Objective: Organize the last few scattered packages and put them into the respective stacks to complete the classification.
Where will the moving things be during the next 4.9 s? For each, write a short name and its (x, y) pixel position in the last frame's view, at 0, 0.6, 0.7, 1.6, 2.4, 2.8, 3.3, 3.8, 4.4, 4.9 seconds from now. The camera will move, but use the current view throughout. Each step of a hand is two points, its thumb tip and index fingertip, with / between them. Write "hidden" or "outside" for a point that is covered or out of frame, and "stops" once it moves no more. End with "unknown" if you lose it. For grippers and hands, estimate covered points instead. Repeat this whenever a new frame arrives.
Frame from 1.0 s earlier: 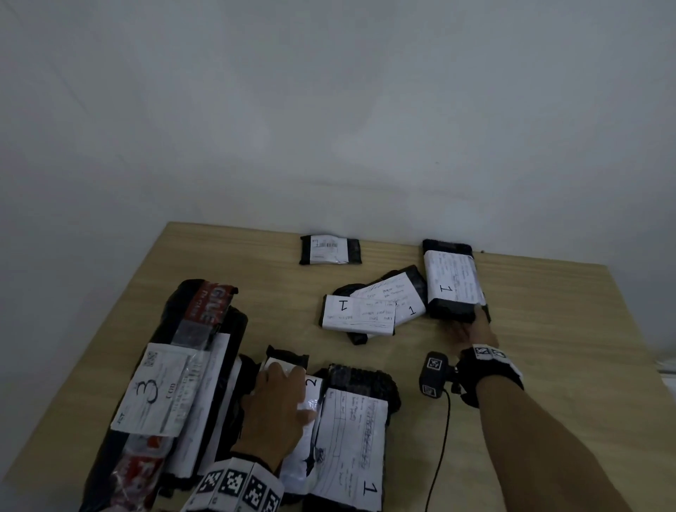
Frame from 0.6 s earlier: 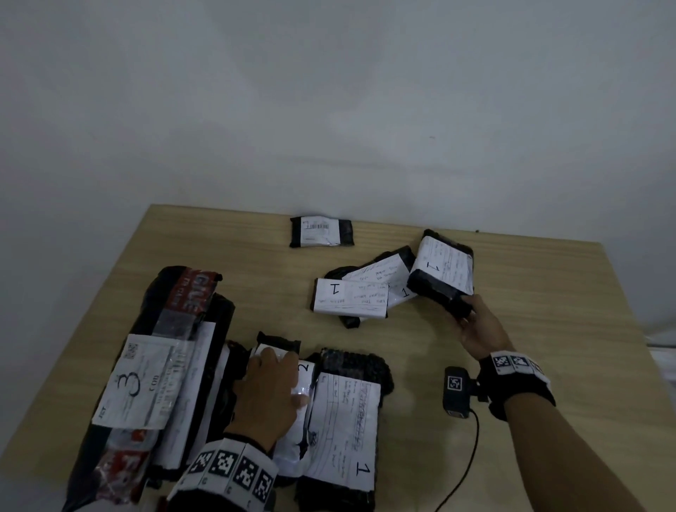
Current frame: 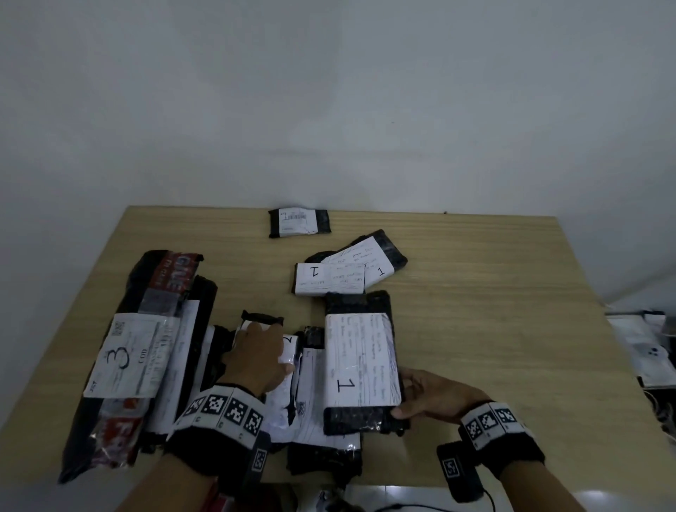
thick black package labeled 1: (361, 362) (345, 415) outside outside outside outside outside hidden hidden hidden
flat black package labeled 1: (357, 264) (357, 264) (357, 264) (489, 316) (533, 393) (508, 362) (439, 361) (390, 416) (386, 467) (386, 467)
slim white package labeled 1: (330, 279) (330, 279) (330, 279) (330, 279) (330, 279) (330, 279) (330, 279) (330, 279) (330, 279) (471, 337)
left hand: (294, 365)/(276, 355) (310, 370)/(293, 358) (319, 376)/(302, 364) (381, 422)/(371, 413) (365, 404)/(354, 391) (351, 371)/(338, 360) (341, 359)/(326, 348) (343, 371)/(328, 359) (359, 413)/(346, 399) (341, 424)/(327, 412)
right hand: (390, 425)/(372, 380) (366, 450)/(358, 415) (377, 400)/(385, 382) (476, 333)/(487, 281) (486, 364)/(562, 347) (480, 337)/(517, 332) (445, 339)/(442, 333) (403, 405)/(407, 372) (467, 373)/(478, 354) (453, 354)/(463, 306)

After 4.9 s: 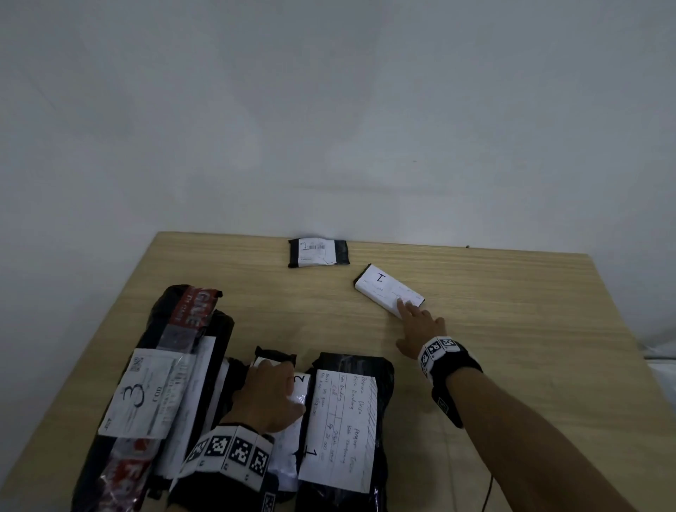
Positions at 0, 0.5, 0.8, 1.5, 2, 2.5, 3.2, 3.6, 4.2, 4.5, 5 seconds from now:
slim white package labeled 1: (389, 290) (366, 305) (347, 312) (245, 282) (269, 320) outside stops
small black packet with barcode label: (318, 251) (318, 251) (318, 251) (318, 251) (318, 251) (318, 251) (318, 251) (473, 145) (489, 194) (463, 271) (416, 303)
left hand: (302, 403)/(287, 391) (280, 397)/(263, 385) (262, 402)/(241, 391) (229, 384)/(208, 376) (252, 385)/(233, 375) (304, 367)/(286, 352) (319, 440)/(284, 416) (303, 434)/(265, 409) (275, 328)/(223, 301) (234, 312)/(184, 300) (223, 324)/(207, 320)
right hand: (398, 338)/(401, 297) (374, 340)/(394, 307) (360, 362)/(383, 330) (260, 367)/(272, 313) (292, 379)/(289, 333) (394, 316)/(394, 295) (476, 269)/(466, 205) (460, 216)/(453, 148) (457, 219)/(497, 192) (432, 298)/(459, 273) (378, 297)/(422, 292)

